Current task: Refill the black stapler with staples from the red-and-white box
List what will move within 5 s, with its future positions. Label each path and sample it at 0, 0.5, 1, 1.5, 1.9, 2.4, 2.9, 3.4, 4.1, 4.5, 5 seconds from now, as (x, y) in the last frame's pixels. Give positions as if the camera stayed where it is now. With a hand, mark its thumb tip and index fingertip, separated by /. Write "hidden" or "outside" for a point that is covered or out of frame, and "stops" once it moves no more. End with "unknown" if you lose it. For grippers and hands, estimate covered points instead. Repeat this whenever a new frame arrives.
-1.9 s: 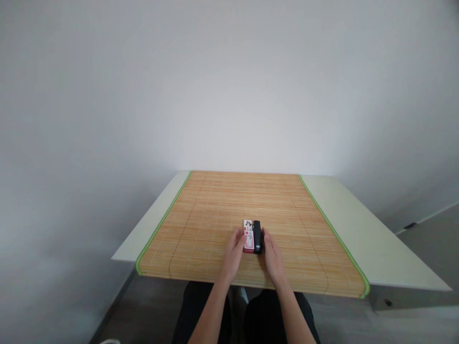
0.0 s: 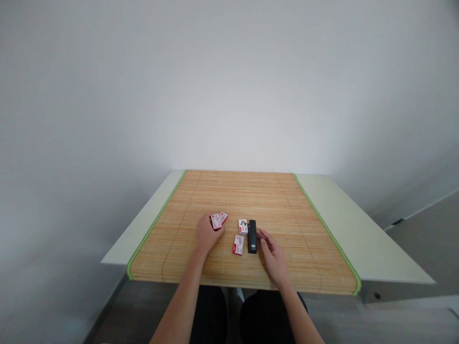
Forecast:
red-and-white staple box: (238, 245) (238, 245) (238, 245) (241, 250) (248, 257) (248, 256) (248, 256) (248, 256) (249, 257) (248, 255) (253, 256)
small red-edged staple box: (216, 222) (211, 239) stops
small white box with black picture: (242, 226) (242, 226) (240, 216) stops
left hand: (222, 227)/(215, 217) (222, 240)/(211, 224) (240, 221)/(241, 214) (242, 253)/(246, 242) (252, 261)/(254, 247) (250, 255)/(245, 235) (251, 258)/(245, 236) (252, 257)/(245, 235) (242, 267)/(242, 256) (243, 264)/(242, 251) (237, 262)/(236, 252)
right hand: (263, 240)/(260, 231) (262, 241)/(260, 231) (259, 241)/(260, 231) (251, 239)/(254, 229) (252, 237)/(247, 227) (252, 237)/(247, 228) (243, 232)/(241, 225) (283, 235)/(281, 229) (260, 261)/(260, 258) (260, 261)/(258, 247) (267, 263)/(264, 252)

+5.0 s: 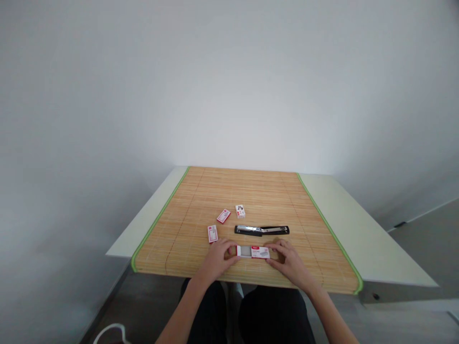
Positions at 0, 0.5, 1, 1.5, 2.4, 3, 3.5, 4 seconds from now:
left hand: (239, 258)/(239, 248) (240, 250)/(242, 240) (244, 247)/(243, 232) (247, 251)/(243, 232) (240, 259)/(243, 249) (238, 260)/(242, 247) (239, 256)/(241, 250) (239, 253)/(242, 247)
right hand: (270, 260)/(266, 249) (268, 254)/(265, 240) (250, 233)/(247, 230) (244, 227)/(245, 227) (246, 254)/(245, 258) (259, 255)/(255, 244) (266, 258)/(262, 249) (264, 258)/(262, 249)

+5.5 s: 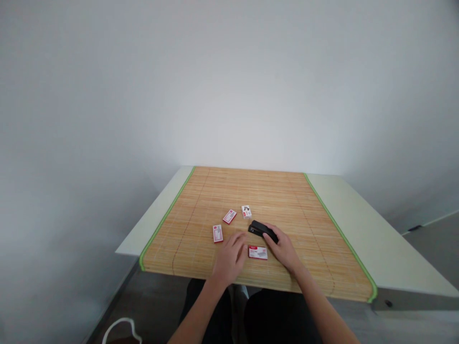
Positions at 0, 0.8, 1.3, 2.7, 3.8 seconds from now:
black stapler: (263, 231) (263, 229) (263, 230) (234, 227) (213, 221)
red-and-white staple box: (257, 252) (257, 252) (257, 252) (210, 227) (206, 224)
small red-edged staple box: (229, 217) (225, 210) (206, 208) (202, 216) (201, 215)
small white box with black picture: (246, 211) (235, 209) (212, 207) stops
left hand: (245, 245)/(251, 236) (238, 223)/(242, 215) (216, 217)/(218, 209) (204, 217)/(203, 210) (204, 217)/(205, 210)
right hand: (266, 234)/(263, 224) (267, 233)/(264, 223) (266, 233)/(264, 224) (234, 243)/(240, 217) (212, 238)/(219, 214)

